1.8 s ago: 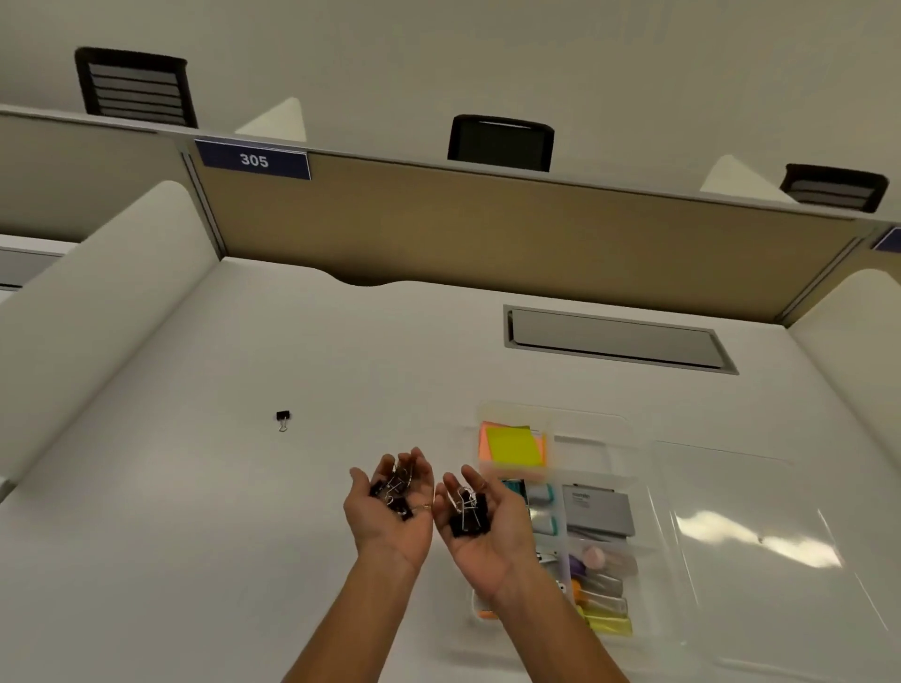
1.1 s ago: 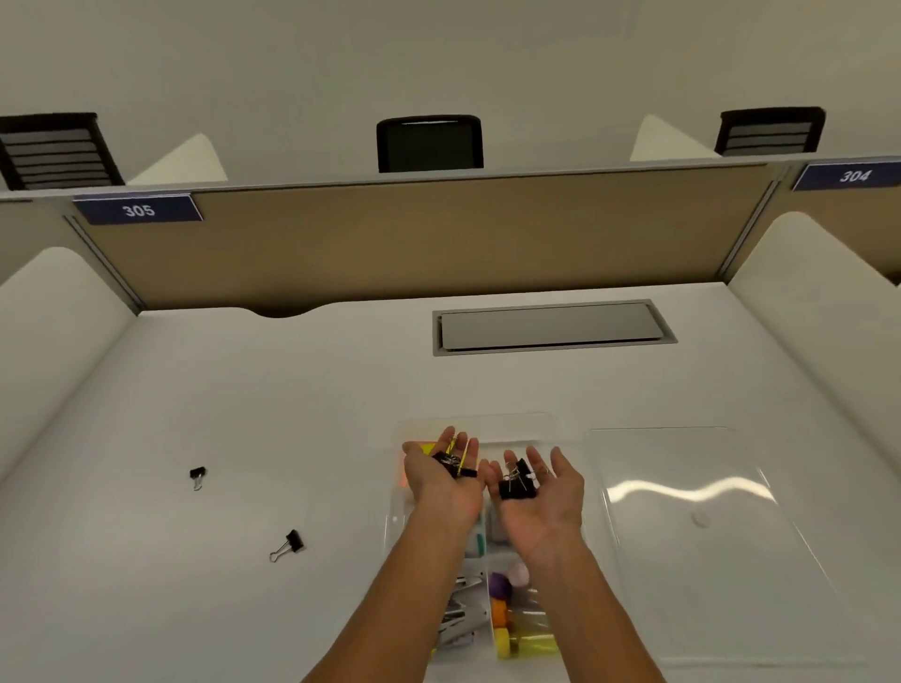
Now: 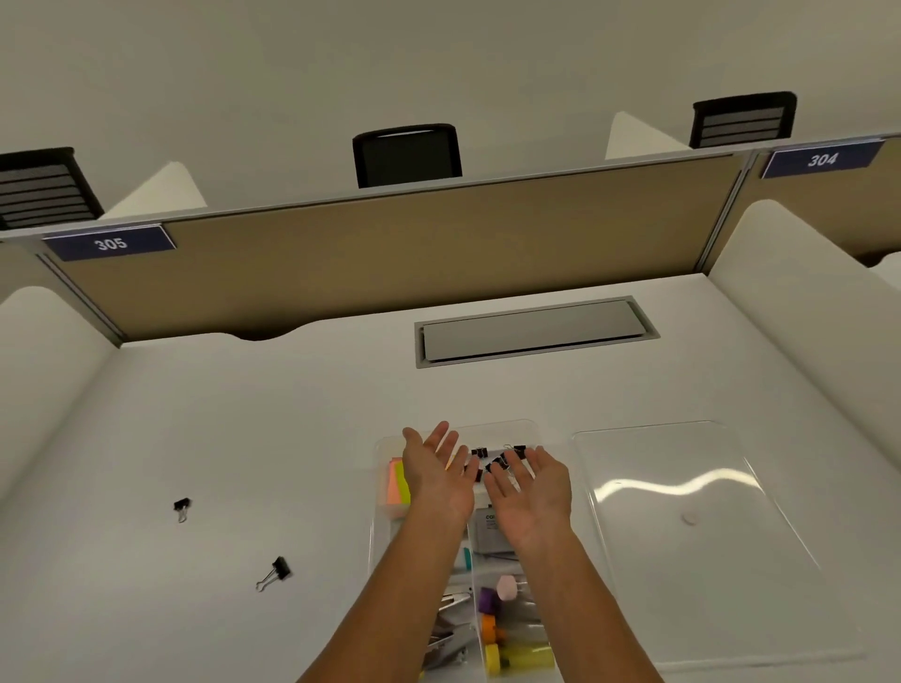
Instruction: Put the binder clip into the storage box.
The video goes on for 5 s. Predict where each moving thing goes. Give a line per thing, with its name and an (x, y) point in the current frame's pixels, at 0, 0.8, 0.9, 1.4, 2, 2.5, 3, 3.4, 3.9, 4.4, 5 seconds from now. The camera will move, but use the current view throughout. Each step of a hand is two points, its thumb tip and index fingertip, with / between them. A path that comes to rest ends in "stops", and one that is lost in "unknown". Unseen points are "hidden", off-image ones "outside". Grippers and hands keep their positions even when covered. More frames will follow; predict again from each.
small black binder clip: (182, 507) (182, 507) (182, 507) (182, 507) hidden hidden hidden hidden hidden (479, 465) hidden
black binder clip: (277, 570) (277, 570) (277, 570) (277, 570) (264, 579) (267, 608) (351, 589) (429, 571) (536, 547) (525, 470) hidden
left hand: (416, 425)/(457, 423) (265, 491)/(284, 484) (231, 510)/(247, 503) (176, 539)/(175, 528) (208, 518)/(187, 481) (166, 563)/(194, 539) (208, 587)/(226, 566) (351, 526)/(349, 516) (458, 498)/(455, 474) (477, 455)/(464, 437) (458, 462)/(452, 443)
right hand: (529, 447)/(515, 445) (344, 491)/(348, 476) (309, 507)/(314, 490) (237, 592)/(265, 539) (257, 594)/(265, 558) (267, 614)/(272, 606) (291, 628)/(281, 623) (416, 577)/(411, 562) (533, 533)/(522, 534) (522, 458)/(514, 458) (551, 478)/(556, 461)

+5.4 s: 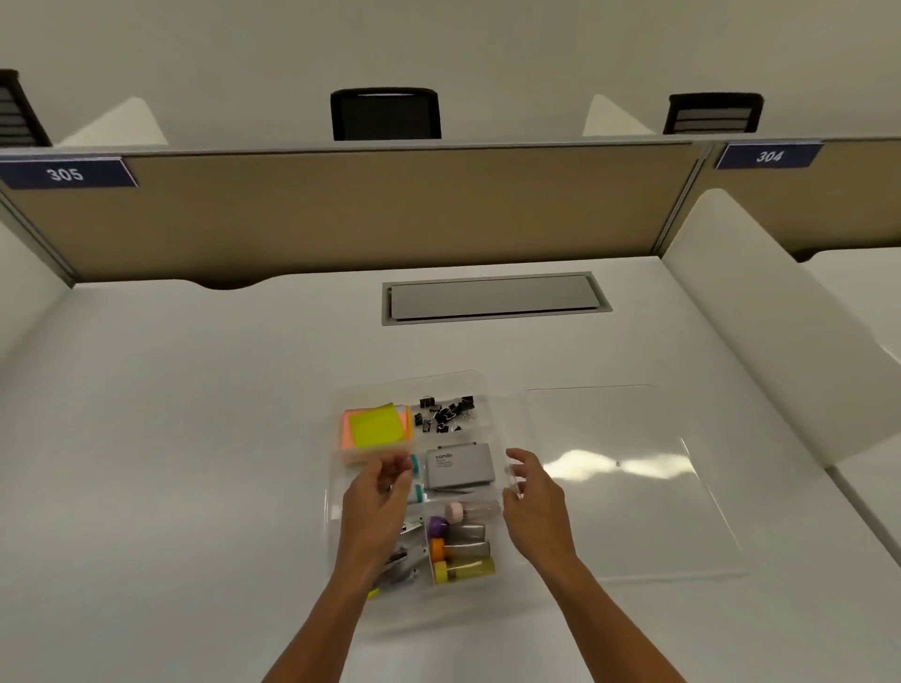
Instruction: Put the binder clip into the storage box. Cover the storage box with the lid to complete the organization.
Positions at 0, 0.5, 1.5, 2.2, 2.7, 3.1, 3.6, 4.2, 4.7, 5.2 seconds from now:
clear plastic lid with red dot: (621, 472) (621, 472) (621, 472) (616, 482) (640, 454) (668, 399) (664, 369) (629, 393) (469, 364) (415, 447)
left hand: (409, 471)/(412, 457) (472, 508)/(475, 487) (623, 582)/(577, 520) (628, 580)/(575, 523) (676, 542)/(616, 501) (825, 474)/(731, 406) (714, 427)/(712, 372) (584, 442)/(587, 412) (377, 432)/(368, 389) (321, 488)/(322, 456)
right hand: (508, 488)/(508, 452) (516, 504)/(520, 462) (679, 541)/(732, 513) (723, 539)/(750, 518) (765, 515)/(771, 490) (766, 503)/(784, 481) (666, 566)/(715, 462) (728, 443)/(776, 399) (625, 432)/(616, 432) (517, 493)/(526, 510)

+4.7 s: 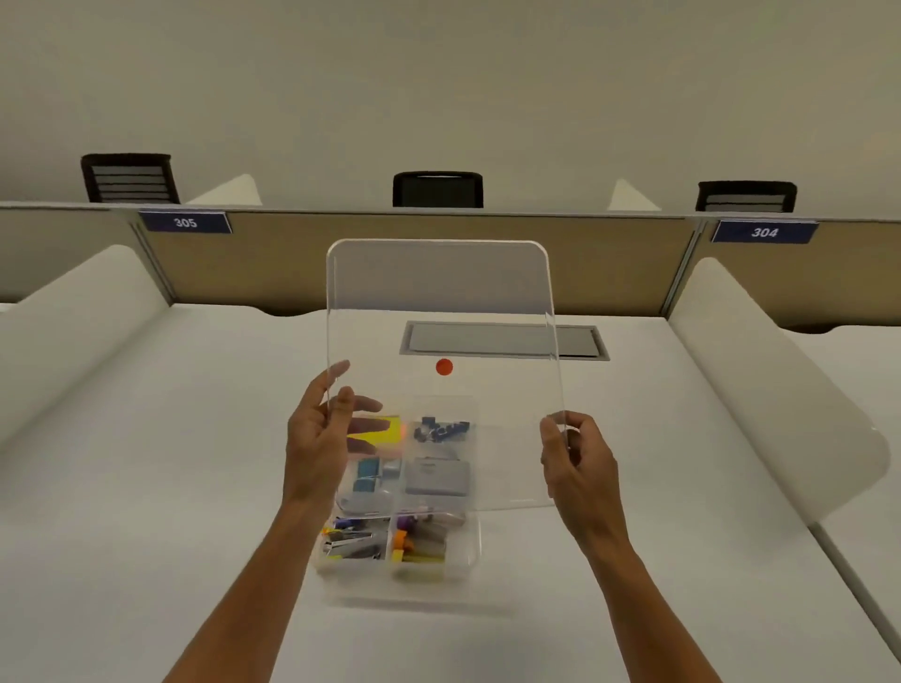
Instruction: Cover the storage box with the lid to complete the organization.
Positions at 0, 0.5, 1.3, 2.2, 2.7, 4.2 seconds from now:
clear plastic lid with red dot: (443, 370) (393, 443) (399, 464) stops
left hand: (347, 391)/(349, 363) (311, 452)/(318, 430) (328, 461)/(327, 453) (332, 468)/(324, 501) (334, 467)/(325, 505) (383, 414)/(370, 388)
right hand: (545, 421)/(543, 425) (472, 485)/(480, 502) (464, 493)/(482, 479) (468, 483)/(482, 501) (469, 475)/(475, 514) (414, 426)/(453, 395)

